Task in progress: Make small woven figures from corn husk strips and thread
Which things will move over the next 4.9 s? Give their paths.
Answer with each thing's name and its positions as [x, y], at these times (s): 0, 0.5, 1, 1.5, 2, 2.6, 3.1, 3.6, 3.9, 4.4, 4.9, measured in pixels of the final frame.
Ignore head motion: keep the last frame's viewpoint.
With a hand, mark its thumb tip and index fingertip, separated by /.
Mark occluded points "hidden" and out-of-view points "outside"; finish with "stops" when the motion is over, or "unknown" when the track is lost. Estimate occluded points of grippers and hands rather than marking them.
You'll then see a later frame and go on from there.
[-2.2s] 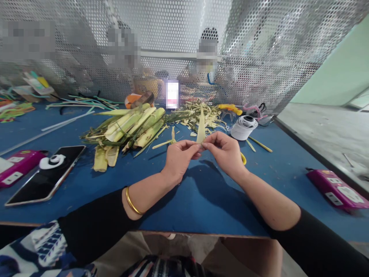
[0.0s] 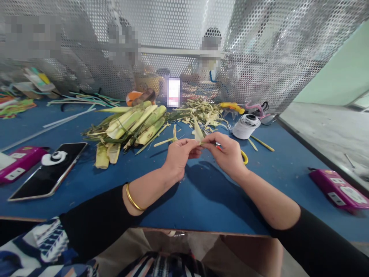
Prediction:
pale corn husk piece: [198, 135] [200, 135] [199, 135] [201, 136] [200, 136] [203, 137] [200, 137] [202, 137] [199, 137] [203, 142] [206, 142]

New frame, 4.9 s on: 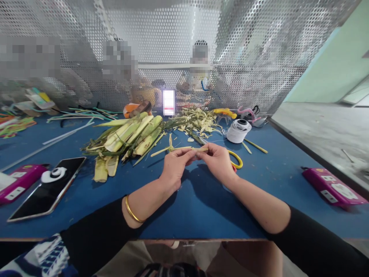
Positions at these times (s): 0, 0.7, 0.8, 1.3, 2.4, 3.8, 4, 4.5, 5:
pale corn husk piece: [201, 149] [194, 148] [191, 145] [182, 137] [180, 138] [183, 144] [184, 146] [191, 150] [192, 149]
red and yellow scissors: [232, 157] [232, 157] [218, 149] [217, 146] [193, 152] [207, 156] [205, 158] stops
left hand: [199, 150]/[195, 151] [191, 148]/[190, 151] [189, 145]/[188, 148] [180, 137]/[180, 141] [180, 136]/[179, 140] [184, 139]/[183, 144] [186, 141]/[184, 146] [193, 148]/[192, 151] [195, 148]/[195, 150]
right hand: [196, 153]/[198, 155] [209, 154]/[209, 151] [221, 158]/[220, 151] [221, 157]/[216, 147] [197, 166]/[195, 156] [208, 165]/[213, 164] [208, 170]/[213, 169] [222, 142]/[219, 144] [216, 140]/[212, 139]

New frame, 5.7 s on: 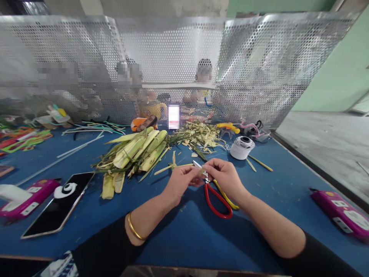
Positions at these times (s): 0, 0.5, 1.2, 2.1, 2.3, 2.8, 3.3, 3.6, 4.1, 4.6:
pale corn husk piece: [204, 173] [201, 171] [196, 166] [195, 166] [193, 163] [190, 160] [191, 161] [189, 162] [194, 163] [197, 167]
red and yellow scissors: [212, 189] [212, 189] [212, 189] [217, 183] [221, 171] [217, 174] [220, 179] [220, 179] [224, 178] [213, 194]
left hand: [204, 168]/[205, 173] [203, 172]/[202, 176] [201, 168]/[200, 167] [197, 165]/[198, 166] [195, 163]/[196, 164] [192, 160]/[193, 163] [193, 162]/[194, 166] [194, 163]/[196, 166] [195, 160]/[193, 163] [201, 167]/[198, 170]
right hand: [202, 166]/[204, 172] [200, 168]/[202, 174] [198, 169]/[199, 174] [225, 191]/[216, 180] [220, 185]/[212, 173] [213, 185]/[212, 168] [212, 187]/[210, 176] [213, 188]/[213, 183] [220, 183]/[219, 175] [219, 193]/[206, 188]

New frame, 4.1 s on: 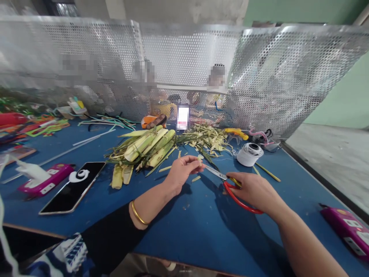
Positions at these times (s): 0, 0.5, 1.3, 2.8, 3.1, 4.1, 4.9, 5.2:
red and yellow scissors: [229, 182] [217, 196] [218, 199] [218, 199] [218, 199] [248, 201] [236, 184] [244, 192]
length of white thread: hidden hidden hidden [227, 168] [218, 173] [207, 165] hidden hidden
left hand: [203, 161]/[200, 163] [209, 167]/[204, 170] [218, 185]/[213, 190] [205, 167]/[203, 175] [208, 173]/[206, 180] [199, 163]/[198, 170] [203, 167]/[200, 174] [206, 168]/[201, 176]
right hand: [225, 186]/[224, 178] [223, 196]/[211, 189] [213, 186]/[216, 192] [216, 178]/[214, 180] [196, 199]/[197, 203] [248, 216]/[239, 200] [228, 185]/[232, 187] [248, 198]/[248, 192]

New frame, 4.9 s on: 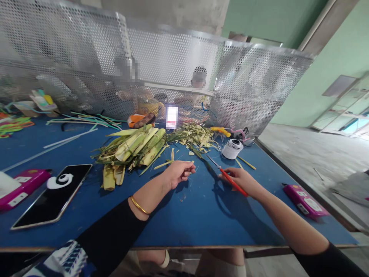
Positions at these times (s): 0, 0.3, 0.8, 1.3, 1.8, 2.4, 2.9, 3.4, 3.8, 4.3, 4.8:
pale corn husk piece: hidden hidden [195, 162] [190, 153] [202, 167] [205, 163] [200, 167] [205, 163] [198, 171] [199, 166] [199, 165]
red and yellow scissors: [224, 174] [230, 181] [240, 186] stops
cross-shaped corn husk figure: [172, 160] [172, 160] [172, 160] [172, 160] [172, 160] [174, 162] [187, 161] [201, 153] [192, 162] [196, 160] [199, 162]
length of white thread: hidden hidden [197, 178] [206, 189] stops
left hand: [196, 162]/[194, 168] [199, 162]/[195, 170] [200, 163]/[195, 170] [192, 153]/[191, 161] [205, 170]/[203, 177] [175, 156]/[170, 161] [186, 160]/[185, 161] [189, 150]/[190, 155] [197, 161]/[197, 159] [199, 161]/[199, 161] [203, 165]/[201, 161]
right hand: [217, 176]/[220, 178] [233, 185]/[233, 180] [196, 170]/[199, 172] [211, 179]/[209, 182] [204, 167]/[201, 170] [206, 162]/[207, 166] [203, 165]/[203, 169] [206, 163]/[206, 167] [201, 169]/[200, 172] [202, 164]/[201, 168] [202, 164]/[201, 168]

